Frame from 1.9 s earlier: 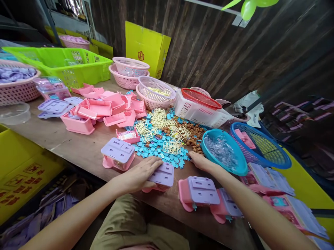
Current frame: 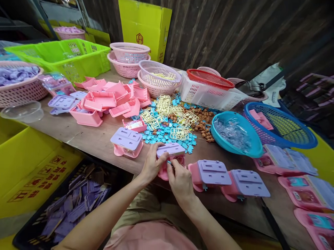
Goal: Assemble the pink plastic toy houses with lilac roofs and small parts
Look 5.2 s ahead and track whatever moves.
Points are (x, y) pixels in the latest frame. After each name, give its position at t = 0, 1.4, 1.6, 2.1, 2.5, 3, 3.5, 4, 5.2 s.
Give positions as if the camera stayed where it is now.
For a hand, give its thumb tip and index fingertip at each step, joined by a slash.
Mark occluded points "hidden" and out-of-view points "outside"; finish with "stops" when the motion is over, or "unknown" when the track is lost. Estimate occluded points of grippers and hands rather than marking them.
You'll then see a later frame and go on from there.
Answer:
pink toy house with lilac roof: (171, 158) (181, 168) (181, 168) (181, 168) (181, 168) (181, 168) (181, 168) (179, 168) (164, 160)
pink toy house with lilac roof: (127, 142) (127, 142) (131, 144) (135, 149) (138, 150) (139, 149) (142, 149) (127, 152) (143, 142)
tiny blue plastic peg: (169, 162) (173, 179) (173, 179) (173, 179) hidden hidden hidden hidden hidden
tiny blue plastic peg: hidden hidden hidden (193, 127) (137, 157) (139, 155) hidden hidden hidden
left hand: (166, 151)/(165, 146) (146, 154)/(151, 134) (125, 147)/(135, 131) (133, 144)/(134, 135) (136, 143)/(137, 136) (138, 142)/(137, 136) (143, 143)/(139, 136) (125, 158)/(135, 139) (170, 168)/(175, 143)
right hand: (170, 162)/(167, 169) (196, 139)/(193, 136) (194, 140)/(194, 138) (192, 130)/(192, 135) (138, 157)/(138, 163) (140, 157)/(138, 160) (143, 157)/(139, 156) (176, 174)/(168, 152) (239, 186)/(234, 165)

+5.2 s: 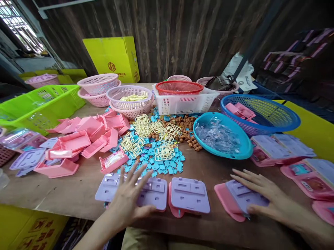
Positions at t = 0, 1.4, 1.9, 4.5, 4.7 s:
pink toy house with lilac roof: (243, 199) (223, 193) stops
pink toy house with lilac roof: (151, 194) (145, 188) stops
left hand: (156, 207)/(155, 173) (163, 138)/(159, 139) (155, 129)/(154, 130) (141, 124)/(139, 122) (139, 124)/(137, 123)
right hand: (241, 201)/(228, 175) (171, 133)/(170, 124) (167, 120)/(168, 118) (150, 120)/(152, 117) (151, 118)/(152, 115)

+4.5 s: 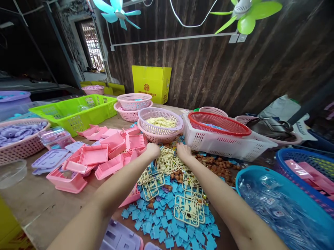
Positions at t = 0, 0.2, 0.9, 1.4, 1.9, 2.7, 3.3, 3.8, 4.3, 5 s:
small blue toy door: hidden (179, 146) (213, 209) outside outside hidden outside outside outside outside
left hand: (163, 152)/(161, 148) (161, 152)/(158, 149) (211, 219)/(204, 215) outside outside outside outside outside outside unknown
right hand: (174, 150)/(176, 146) (176, 148)/(177, 146) (217, 217)/(211, 214) outside outside unknown

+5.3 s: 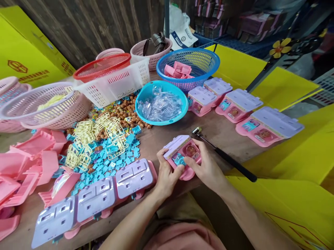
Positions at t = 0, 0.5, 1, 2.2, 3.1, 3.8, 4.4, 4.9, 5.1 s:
pink toy house with lilac roof: (182, 156) (185, 159) (185, 157) (180, 147) stops
pink toy house with lilac roof: (135, 179) (135, 179) (135, 179) (135, 179) (151, 176) (145, 174) (144, 169) stops
small blue toy door: (179, 160) (182, 166) (184, 165) hidden hidden (180, 159) stops
small blue toy door: hidden hidden hidden (71, 176) (134, 189) (128, 204) (129, 187) (126, 186) (127, 183)
left hand: (182, 165)/(170, 151) (187, 170)/(173, 153) (188, 170)/(174, 152) (106, 162)/(112, 150) (149, 189)/(147, 163) (135, 175)/(135, 161) (133, 171)/(134, 161) stops
right hand: (184, 157)/(188, 140) (186, 160)/(191, 144) (189, 161)/(193, 143) (116, 150)/(123, 156) (157, 171)/(158, 152) (148, 188)/(149, 181) (143, 181)/(140, 175) (142, 180)/(138, 175) (144, 178)/(140, 174)

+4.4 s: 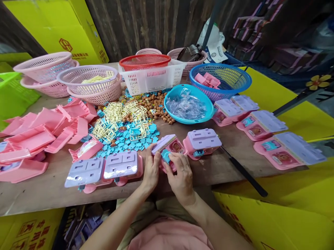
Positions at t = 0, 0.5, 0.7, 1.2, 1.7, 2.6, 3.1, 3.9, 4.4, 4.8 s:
pink toy house with lilac roof: (169, 151) (167, 151) (168, 150) (170, 150) (171, 150) (174, 151) stops
pink toy house with lilac roof: (123, 167) (123, 167) (123, 167) (123, 167) (123, 167) (123, 167) (123, 167) (123, 167) (125, 169) (139, 168)
small blue toy door: (166, 156) (165, 155) (166, 153) (165, 155) (165, 155) (175, 165) stops
small blue toy door: hidden hidden hidden hidden hidden hidden hidden (120, 145) (135, 158) (150, 167)
left hand: (157, 152)/(157, 145) (154, 150)/(155, 146) (156, 151)/(156, 145) (156, 149)/(157, 142) (166, 154)/(156, 140) (176, 169)/(172, 152) (141, 163)/(135, 142) (119, 152)/(112, 145) (120, 176)/(126, 155) (139, 178)/(135, 160)
right hand: (165, 161)/(165, 155) (164, 160)/(163, 155) (166, 160)/(164, 154) (166, 163)/(166, 157) (174, 157)/(174, 147) (184, 150)/(182, 135) (157, 129)/(153, 130) (127, 151)/(130, 149) (133, 159)/(135, 154) (148, 170)/(152, 159)

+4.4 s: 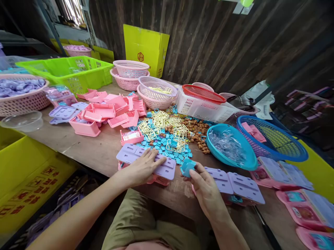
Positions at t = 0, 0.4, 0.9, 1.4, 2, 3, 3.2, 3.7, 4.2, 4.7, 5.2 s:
pink toy house with lilac roof: (161, 170) (173, 177) (174, 169) (173, 168) (175, 167) (174, 168) (174, 168) (174, 169) (176, 174) (176, 172) (174, 175)
small blue toy door: (188, 167) (191, 182) (172, 174) (171, 172) (170, 170) (169, 170) (169, 170) (170, 171) (172, 179) (172, 176) (169, 180)
left hand: (153, 174)/(167, 160) (170, 186)/(172, 167) (164, 167)/(164, 159) (164, 167)/(162, 158) (167, 168)/(162, 157) (169, 173)/(162, 158) (170, 172)/(163, 159) (171, 173)/(164, 159) (174, 183)/(167, 164) (173, 183)/(167, 164) (169, 189)/(169, 166)
right hand: (190, 168)/(186, 164) (191, 184)/(192, 176) (172, 179)/(175, 174) (169, 175)/(167, 174) (171, 177)/(172, 176) (174, 168)/(182, 153) (175, 168)/(183, 155) (175, 169)/(184, 157) (175, 177)/(182, 159) (176, 174)/(183, 161) (186, 171)/(182, 159)

